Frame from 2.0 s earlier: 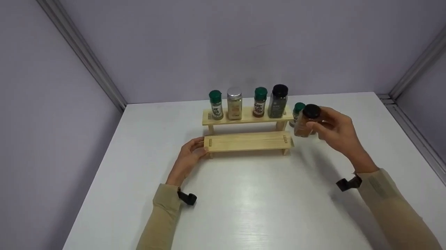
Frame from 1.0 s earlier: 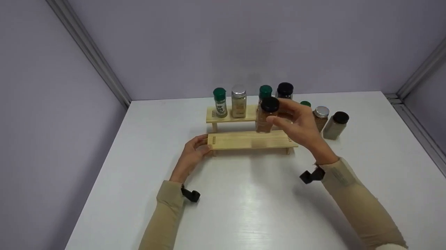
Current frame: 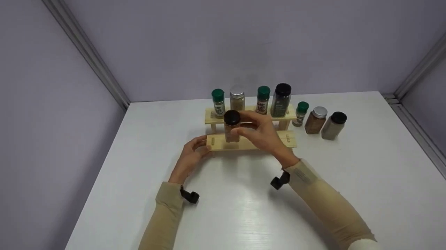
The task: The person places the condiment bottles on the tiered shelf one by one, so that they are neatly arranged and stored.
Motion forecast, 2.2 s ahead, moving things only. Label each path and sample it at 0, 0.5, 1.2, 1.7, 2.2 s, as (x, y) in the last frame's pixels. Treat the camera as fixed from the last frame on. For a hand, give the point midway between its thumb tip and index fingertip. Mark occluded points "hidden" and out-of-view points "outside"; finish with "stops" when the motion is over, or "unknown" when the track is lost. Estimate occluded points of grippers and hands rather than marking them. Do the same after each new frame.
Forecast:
black-capped jar of brown spice: (232, 126) (226, 132) (219, 135) stops
right hand: (233, 122) (227, 127) (220, 129) (223, 128) (226, 126)

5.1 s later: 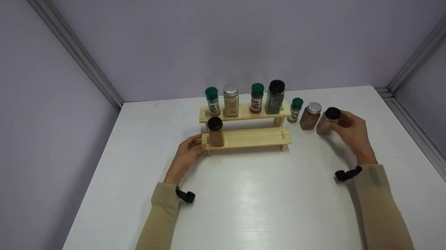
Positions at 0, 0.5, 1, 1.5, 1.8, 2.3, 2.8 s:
black-capped jar of gray spice: (328, 122) (329, 120) (332, 115) (337, 109) (330, 107) (299, 108) (273, 111)
right hand: (329, 116) (330, 115) (333, 110) (337, 105) (330, 101) (299, 103) (272, 106)

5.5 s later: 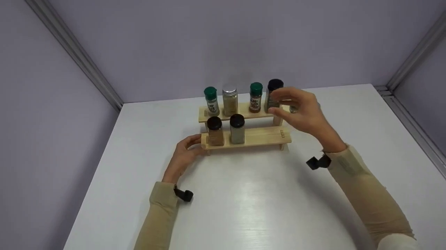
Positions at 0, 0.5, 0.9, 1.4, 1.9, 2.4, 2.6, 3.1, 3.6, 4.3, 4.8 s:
silver-capped jar of reddish spice: (309, 115) (309, 115) (309, 115) (309, 115) (309, 116) (310, 116) (311, 113) (310, 113) (297, 112) (280, 114) (266, 121)
right hand: (271, 103) (307, 95) (314, 101) (310, 109) (309, 111) (309, 111) (310, 109) (310, 109) (296, 109) (279, 112) (265, 119)

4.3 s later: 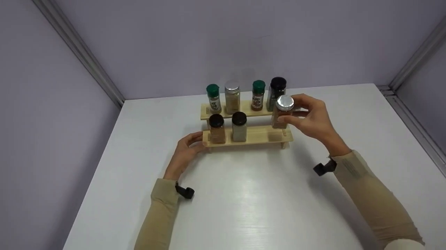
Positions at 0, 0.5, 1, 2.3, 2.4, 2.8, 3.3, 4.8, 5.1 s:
silver-capped jar of reddish spice: (282, 112) (269, 120) (263, 125) stops
small green-capped spice bottle: (296, 107) (296, 107) (296, 107) (296, 107) (296, 107) (296, 107) (296, 107) (304, 105) (311, 104)
right hand: (281, 110) (267, 117) (262, 122) (294, 102) (298, 98) (303, 94) (299, 95) (303, 99) (310, 98)

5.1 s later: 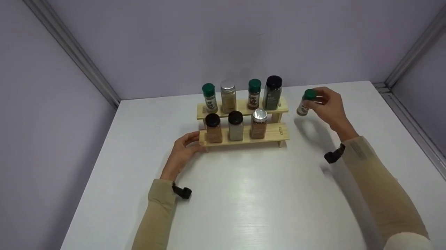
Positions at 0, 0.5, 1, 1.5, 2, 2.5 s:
small green-capped spice bottle: (307, 102) (310, 103) (301, 104) (288, 111) (279, 120) (277, 121)
right hand: (306, 97) (309, 96) (300, 99) (287, 106) (277, 114) (275, 117)

